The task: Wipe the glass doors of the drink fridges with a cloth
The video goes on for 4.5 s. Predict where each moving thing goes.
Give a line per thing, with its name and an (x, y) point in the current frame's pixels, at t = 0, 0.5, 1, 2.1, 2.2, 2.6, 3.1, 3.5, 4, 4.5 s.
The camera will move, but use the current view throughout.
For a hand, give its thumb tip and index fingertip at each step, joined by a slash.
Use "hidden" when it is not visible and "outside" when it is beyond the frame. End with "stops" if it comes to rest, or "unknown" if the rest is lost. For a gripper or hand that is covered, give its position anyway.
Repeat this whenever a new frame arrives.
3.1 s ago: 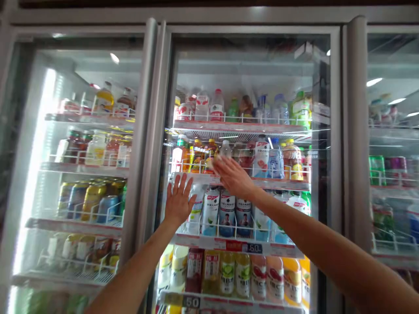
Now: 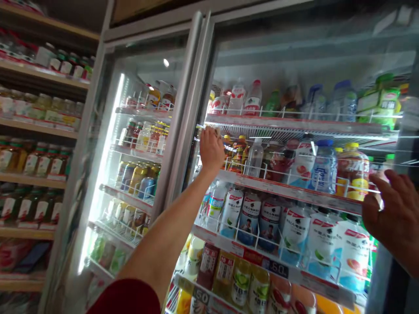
small beige cloth: (215, 133) (242, 143) (261, 154) (226, 189) (203, 173) (206, 171) (218, 171) (231, 152) (267, 158) hidden
left hand: (225, 142)/(221, 130) (241, 148)/(240, 136) (256, 167)/(262, 153) (226, 200)/(233, 189) (214, 186)/(214, 172) (216, 183)/(218, 170) (223, 181)/(224, 166) (244, 173)/(250, 160) (270, 174)/(275, 160) (341, 196)/(355, 184)
right hand: (375, 196)/(377, 169) (369, 197)/(373, 176) (367, 196)/(374, 176) (370, 198)/(374, 177) (368, 197)/(373, 177) (366, 207)/(376, 184) (368, 207)/(375, 185) (370, 207)/(375, 186) (373, 207)/(375, 186) outside/(418, 184)

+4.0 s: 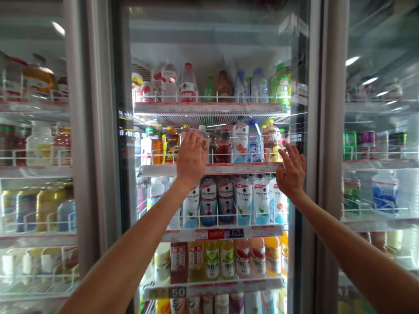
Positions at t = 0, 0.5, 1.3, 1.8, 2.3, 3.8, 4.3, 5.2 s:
small beige cloth: (203, 143) hidden hidden hidden hidden (143, 172) (174, 186) hidden
left hand: (209, 158)/(210, 144) (261, 163)/(268, 151) (290, 160)/(293, 148) (259, 171)/(267, 157) (235, 194)/(245, 182) (162, 186)/(158, 171) (176, 192)/(178, 178) (204, 175)/(210, 162)
right hand: (279, 165)/(278, 150) (303, 159)/(296, 142) (339, 152)/(329, 140) (309, 156)/(302, 142) (278, 168)/(277, 151) (278, 174)/(277, 157) stops

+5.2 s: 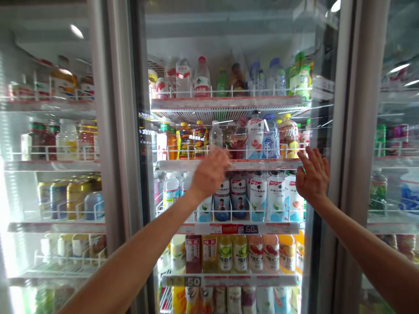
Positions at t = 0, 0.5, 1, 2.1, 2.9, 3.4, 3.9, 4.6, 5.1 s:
small beige cloth: hidden hidden hidden hidden (202, 135) (222, 131) (234, 123) (213, 111) (207, 129)
left hand: (222, 170)/(229, 157) (245, 179)/(257, 169) (245, 193)/(256, 184) (269, 157)/(277, 147) (200, 139)/(201, 125) (207, 130)/(209, 118) (223, 125)/(225, 112) (211, 122)/(208, 101) (194, 141)/(185, 120)
right hand: (298, 169)/(299, 152) (298, 169)/(298, 152) (299, 169)/(299, 152) (305, 168)/(306, 151) (305, 169)/(303, 154) (303, 169)/(303, 154) (303, 169)/(304, 154) (301, 167)/(302, 153) (207, 138)/(208, 120)

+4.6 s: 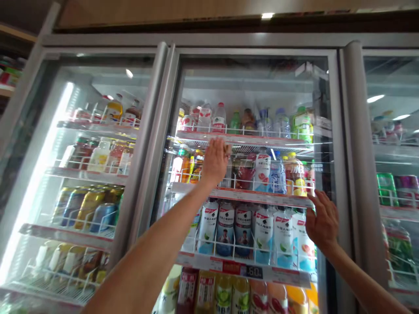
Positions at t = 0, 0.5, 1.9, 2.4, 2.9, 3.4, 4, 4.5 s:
small beige cloth: (227, 149) (220, 163) (279, 151) (243, 178) (273, 190) (321, 200) (253, 217) (274, 237)
left hand: (224, 157)/(223, 141) (208, 172)/(204, 154) (208, 176)/(203, 159) (209, 182)/(205, 163) (214, 197)/(209, 178) (216, 214)/(213, 196) (218, 219)/(213, 199) (219, 246)/(215, 222)
right hand: (306, 209)/(306, 194) (220, 170)/(222, 156) (279, 164)/(283, 150) (263, 186)/(260, 171) (286, 200)/(283, 185) (300, 209)/(305, 195) (273, 230)/(270, 212) (272, 248)/(267, 229)

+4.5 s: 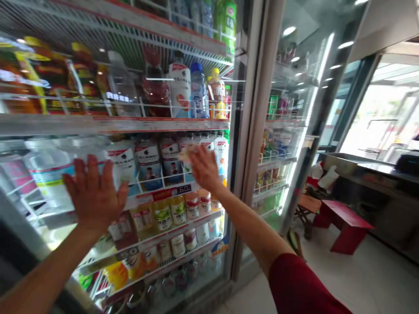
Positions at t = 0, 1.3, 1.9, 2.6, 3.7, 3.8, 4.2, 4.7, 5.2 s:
small beige cloth: (187, 158) (206, 175) (134, 230) (6, 233) (131, 186) (136, 205) (186, 162) (195, 199) (206, 189)
left hand: (119, 185)/(96, 161) (133, 223)/(123, 204) (89, 253)/(74, 233) outside (91, 259)/(84, 235) (105, 252)/(100, 228) (145, 221)/(143, 199) (175, 209)/(175, 190) (175, 209)/(177, 190)
right hand: (185, 167)/(179, 153) (203, 190)/(198, 181) (152, 221)/(134, 223) (43, 250)/outside (144, 210)/(129, 201) (151, 215)/(135, 209) (189, 181)/(182, 171) (209, 193)/(200, 190) (214, 185)/(206, 180)

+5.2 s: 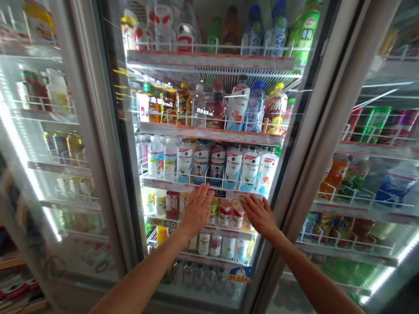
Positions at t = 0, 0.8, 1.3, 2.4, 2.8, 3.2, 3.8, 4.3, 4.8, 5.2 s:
small beige cloth: (241, 201) (200, 188) (200, 153) (183, 185) (180, 155) (175, 175) (188, 179) (216, 142) (214, 151) (184, 164)
left hand: (209, 206)/(215, 191) (180, 189)/(184, 173) (166, 180)/(165, 163) (161, 177)/(152, 159) (159, 177)/(152, 158) (157, 177)/(153, 159) (156, 178)/(153, 159) (159, 178)/(152, 159) (156, 179)/(149, 161) (149, 202)/(144, 190)
right hand: (251, 202)/(243, 193) (215, 185)/(205, 176) (204, 167)/(196, 154) (195, 186)/(184, 179) (188, 165)/(175, 152) (186, 183)/(173, 175) (203, 178)/(190, 168) (224, 158)/(218, 141) (209, 177)/(204, 164) (179, 191)/(174, 178)

